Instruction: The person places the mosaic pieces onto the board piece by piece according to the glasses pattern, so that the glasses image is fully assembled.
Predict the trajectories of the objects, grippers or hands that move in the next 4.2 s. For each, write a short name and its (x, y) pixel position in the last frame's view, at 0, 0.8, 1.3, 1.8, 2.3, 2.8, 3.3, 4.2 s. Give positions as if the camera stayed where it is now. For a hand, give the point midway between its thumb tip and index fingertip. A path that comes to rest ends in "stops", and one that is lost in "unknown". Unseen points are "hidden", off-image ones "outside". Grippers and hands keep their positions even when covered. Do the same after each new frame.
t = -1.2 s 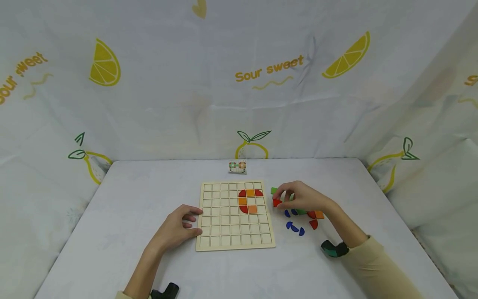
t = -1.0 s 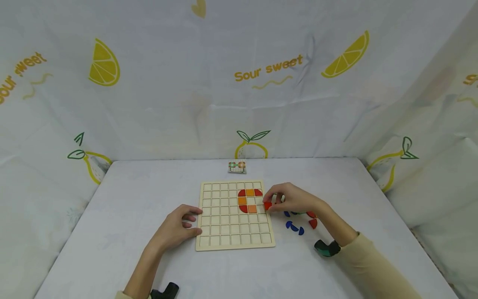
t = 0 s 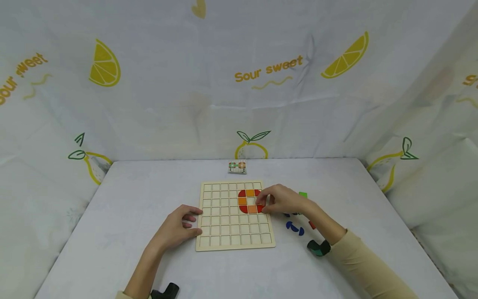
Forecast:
orange square tile: (319, 214) (319, 214) (319, 214) (319, 214) (319, 212) (298, 202) (271, 198) (260, 201)
right hand: (266, 210) (287, 191) (305, 196) (322, 212) (323, 213) (303, 204) (277, 200) (268, 202)

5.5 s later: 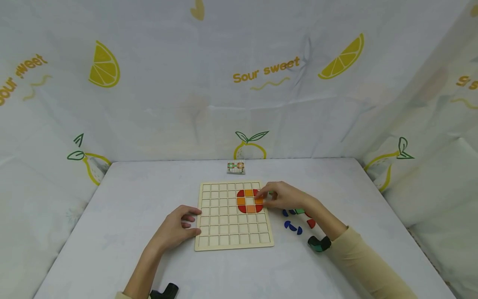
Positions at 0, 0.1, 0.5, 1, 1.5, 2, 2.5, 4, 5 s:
blue semicircle tile: (291, 212) (291, 212) (291, 212) (291, 212) (291, 209) (275, 207) (263, 217) (259, 218) (259, 218)
right hand: (265, 203) (269, 203) (287, 211) (298, 214) (297, 211) (281, 209) (269, 216) (280, 213) (291, 215)

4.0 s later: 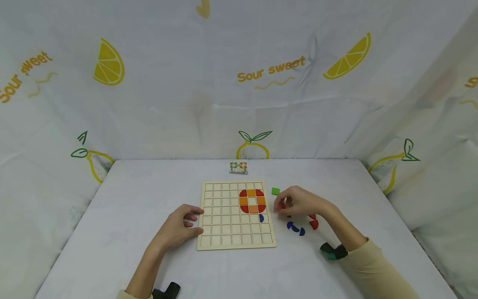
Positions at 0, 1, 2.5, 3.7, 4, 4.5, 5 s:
blue semicircle tile: (288, 216) (288, 213) (266, 226) stops
right hand: (283, 214) (294, 215) (272, 225) (278, 221) (288, 223) (293, 226) (294, 223)

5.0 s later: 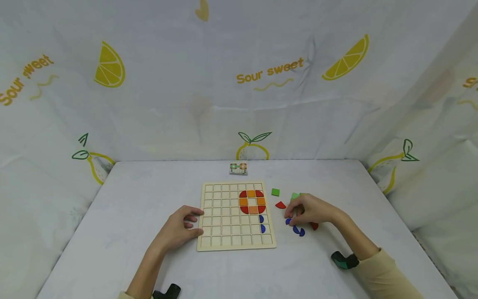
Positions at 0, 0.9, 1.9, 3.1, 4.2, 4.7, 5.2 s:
blue semicircle tile: (288, 221) (282, 217) (260, 220) (257, 237) stops
right hand: (294, 223) (288, 220) (264, 221) (261, 240) (270, 228) (262, 242) (262, 241)

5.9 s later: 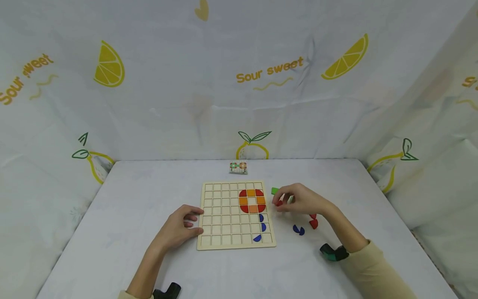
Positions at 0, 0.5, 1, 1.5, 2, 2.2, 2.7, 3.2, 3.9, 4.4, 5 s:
light green square tile: (296, 195) (296, 195) (296, 194) (296, 192) (294, 191) (290, 190) (267, 193) (246, 198) (235, 202) stops
right hand: (281, 209) (293, 196) (299, 193) (301, 195) (300, 193) (296, 192) (272, 196) (251, 200) (240, 204) (240, 202) (260, 191)

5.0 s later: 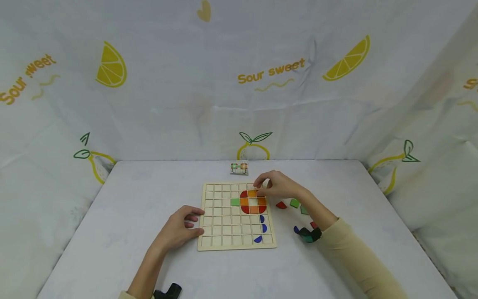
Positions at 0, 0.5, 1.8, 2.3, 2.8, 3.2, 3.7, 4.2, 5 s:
green square tile: (306, 196) (306, 196) (304, 192) (290, 190) (262, 193) (241, 196) (228, 202) stops
right hand: (261, 192) (294, 190) (309, 194) (295, 191) (265, 194) (246, 200) (232, 204) (233, 203) (264, 199)

